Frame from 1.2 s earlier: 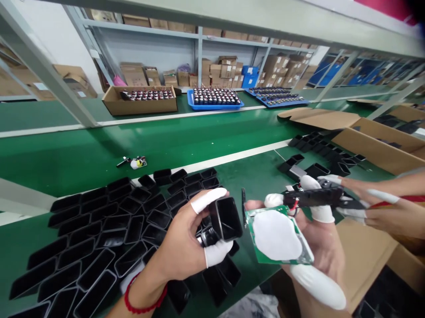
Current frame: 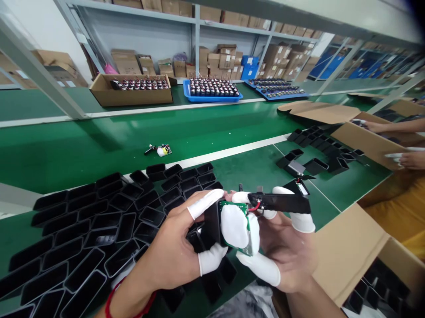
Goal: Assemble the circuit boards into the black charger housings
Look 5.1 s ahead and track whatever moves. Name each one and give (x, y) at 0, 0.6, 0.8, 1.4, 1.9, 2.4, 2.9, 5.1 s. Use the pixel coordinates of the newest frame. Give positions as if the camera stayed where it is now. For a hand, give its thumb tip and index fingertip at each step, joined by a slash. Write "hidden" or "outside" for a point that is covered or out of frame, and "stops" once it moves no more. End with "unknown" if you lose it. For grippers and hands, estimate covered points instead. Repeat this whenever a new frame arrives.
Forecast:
black charger housing: (214, 224) (214, 226) (213, 227) (215, 229) (214, 230) (224, 223) (228, 219) (314, 193)
green circuit board with white pad and black cover: (238, 227) (239, 228) (237, 228) (237, 232) (236, 237) (231, 227) (237, 223) (321, 191)
green circuit board with white pad and black cover: (163, 150) (163, 150) (163, 150) (163, 150) (163, 150) (163, 150) (163, 150) (258, 141)
left hand: (223, 245)/(232, 195) (224, 245)/(234, 198) (224, 244)/(235, 196) (225, 247)/(238, 200) (226, 248)/(237, 202) (230, 238)/(228, 194) (235, 231)/(231, 195) (233, 242)/(231, 240)
right hand: (241, 254)/(282, 197) (237, 253)/(261, 214) (237, 254)/(284, 209) (235, 258)/(277, 204) (236, 261)/(257, 206) (235, 230)/(225, 196) (243, 212)/(224, 205) (269, 143)/(254, 139)

